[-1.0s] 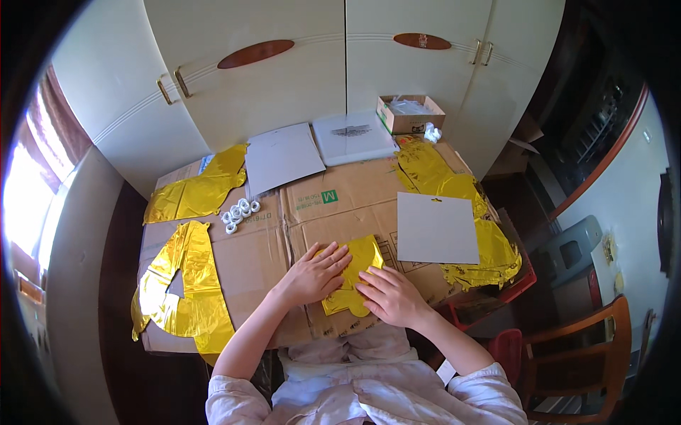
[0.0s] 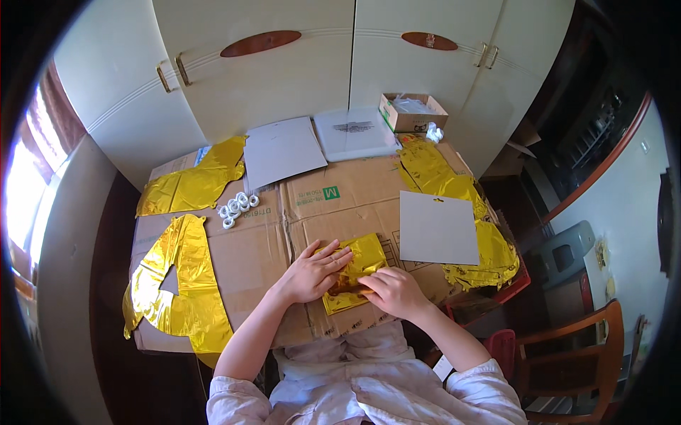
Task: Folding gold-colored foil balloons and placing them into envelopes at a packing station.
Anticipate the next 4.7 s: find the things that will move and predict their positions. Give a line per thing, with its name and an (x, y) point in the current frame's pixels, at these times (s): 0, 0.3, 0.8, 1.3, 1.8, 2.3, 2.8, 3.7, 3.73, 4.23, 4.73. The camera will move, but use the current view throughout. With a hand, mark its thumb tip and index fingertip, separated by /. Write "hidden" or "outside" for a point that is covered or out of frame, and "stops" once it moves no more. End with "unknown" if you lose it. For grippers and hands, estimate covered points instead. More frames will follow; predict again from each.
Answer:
folded gold foil balloon: (353, 274) (351, 274) (352, 273) (352, 273) (353, 273) (354, 274) (354, 273) (351, 273) (352, 274) (348, 276) (348, 318)
left hand: (333, 276)/(351, 251) (335, 275)/(351, 251) (333, 274)/(349, 250) (334, 267)/(349, 244) (336, 272)/(354, 254) (340, 274)/(354, 262) (342, 285)/(354, 267) (336, 277)/(339, 246) (337, 279)/(340, 248) (332, 294)/(327, 255) (330, 345)/(346, 323)
right hand: (365, 293)/(364, 281) (358, 274)/(362, 262) (358, 288)/(353, 282) (354, 286)/(347, 277) (354, 294)/(331, 284) (357, 308)/(363, 286) (382, 279)/(381, 268) (350, 274)/(350, 239) (350, 274)/(350, 239) (349, 279)/(344, 245) (354, 325)/(346, 289)

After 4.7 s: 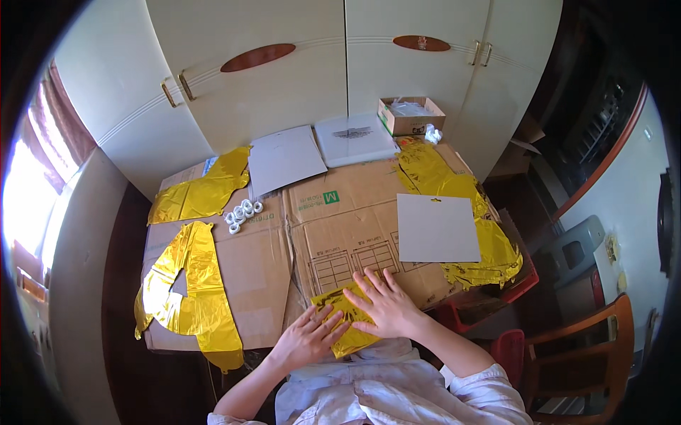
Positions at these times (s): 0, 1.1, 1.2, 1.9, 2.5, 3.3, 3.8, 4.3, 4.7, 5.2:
folded gold foil balloon: (349, 318) (353, 281) (355, 282) (350, 306) (353, 306) (353, 303) (318, 325) (317, 324) (322, 327) (322, 333)
grey backing card with hang slot: (437, 227) (398, 265) (396, 268) (350, 282) (347, 285) (352, 295) (316, 314) (312, 312) (319, 316) (319, 323)
clear plastic envelope: (354, 139) (354, 139) (354, 139) (354, 139) (354, 139) (354, 139) (355, 141) (359, 169) (368, 186) (343, 123)
left hand: (332, 344)/(347, 322) (320, 282)/(329, 280) (322, 283)/(330, 280) (339, 333)/(349, 318) (366, 358)/(380, 348) (355, 339)/(362, 339) (324, 360)/(328, 354) (316, 351)/(321, 345) (321, 353)/(328, 349) (325, 358)/(330, 355)
right hand: (355, 324)/(347, 289) (414, 302)/(423, 276) (411, 306)/(420, 280) (392, 311)/(397, 287) (364, 300)/(362, 273) (354, 277)/(340, 260) (364, 162)/(363, 159) (376, 179)/(379, 180) (378, 197)/(379, 199) (364, 96)/(364, 98)

